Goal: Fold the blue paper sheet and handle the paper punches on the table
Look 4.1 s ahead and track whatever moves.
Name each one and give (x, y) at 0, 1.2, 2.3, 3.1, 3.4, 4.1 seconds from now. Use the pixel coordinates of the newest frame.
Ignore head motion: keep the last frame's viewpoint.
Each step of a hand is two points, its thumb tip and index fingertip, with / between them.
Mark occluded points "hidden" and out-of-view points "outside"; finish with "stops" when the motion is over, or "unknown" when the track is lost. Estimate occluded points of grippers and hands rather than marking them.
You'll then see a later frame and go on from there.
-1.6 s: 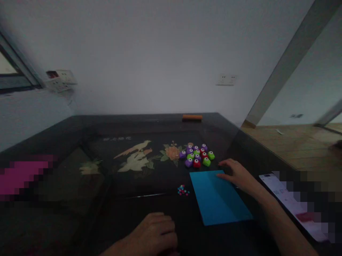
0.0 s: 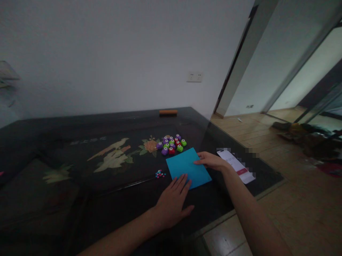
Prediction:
blue paper sheet: (188, 169) (128, 158) (131, 164) (129, 167) stops
left hand: (192, 209)/(192, 182) (118, 161)/(116, 155) (119, 165)/(114, 159) (113, 165)/(103, 151) (118, 165)/(116, 157) (118, 167)/(115, 158)
right hand: (194, 164)/(190, 162) (140, 158)/(142, 153) (140, 166)/(142, 156) (140, 167)/(143, 159) (140, 167)/(142, 160) (140, 168)/(140, 162)

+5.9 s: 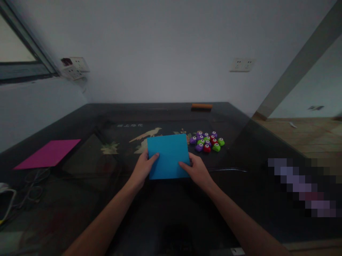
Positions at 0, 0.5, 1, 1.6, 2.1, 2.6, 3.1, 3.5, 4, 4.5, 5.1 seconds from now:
blue paper sheet: (169, 156) (163, 167) (160, 172) (162, 179) stops
bunch of colorful paper punches: (207, 142) (207, 142) (207, 142) (207, 142) (207, 142) (207, 142) (207, 142) (208, 138) (201, 139) (177, 139) (166, 140)
left hand: (159, 152)/(158, 148) (158, 152)/(160, 141) (160, 154)/(163, 146) (166, 159)/(169, 155) (169, 161)/(173, 157) (168, 162)/(171, 160) (174, 153)/(178, 153) (209, 141)/(210, 134) (203, 141)/(203, 133) (177, 141)/(180, 132) (165, 143)/(167, 135)
right hand: (179, 162)/(177, 156) (175, 170)/(171, 166) (172, 177)/(168, 174) (183, 159)/(186, 170) (180, 164)/(181, 170) (178, 171)/(178, 173) (205, 142)/(203, 146) (215, 137)/(212, 131) (204, 138)/(203, 131) (179, 137)/(180, 131) (166, 141)/(167, 134)

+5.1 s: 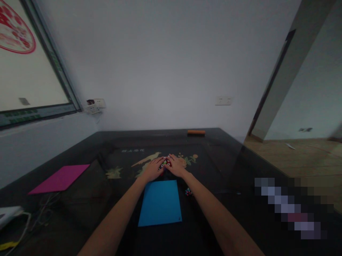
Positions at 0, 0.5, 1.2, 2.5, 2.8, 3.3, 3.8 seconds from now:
left hand: (164, 167)/(166, 159) (165, 166)/(167, 158) (162, 163)/(163, 157) (159, 186)/(164, 178) (159, 184)/(163, 178) (160, 186)/(164, 179) (161, 186)/(165, 181)
right hand: (165, 165)/(166, 158) (168, 162)/(167, 157) (172, 168)/(170, 166) (165, 221)/(162, 213) (165, 221)/(161, 212) (165, 218)/(163, 212) (166, 218)/(163, 211)

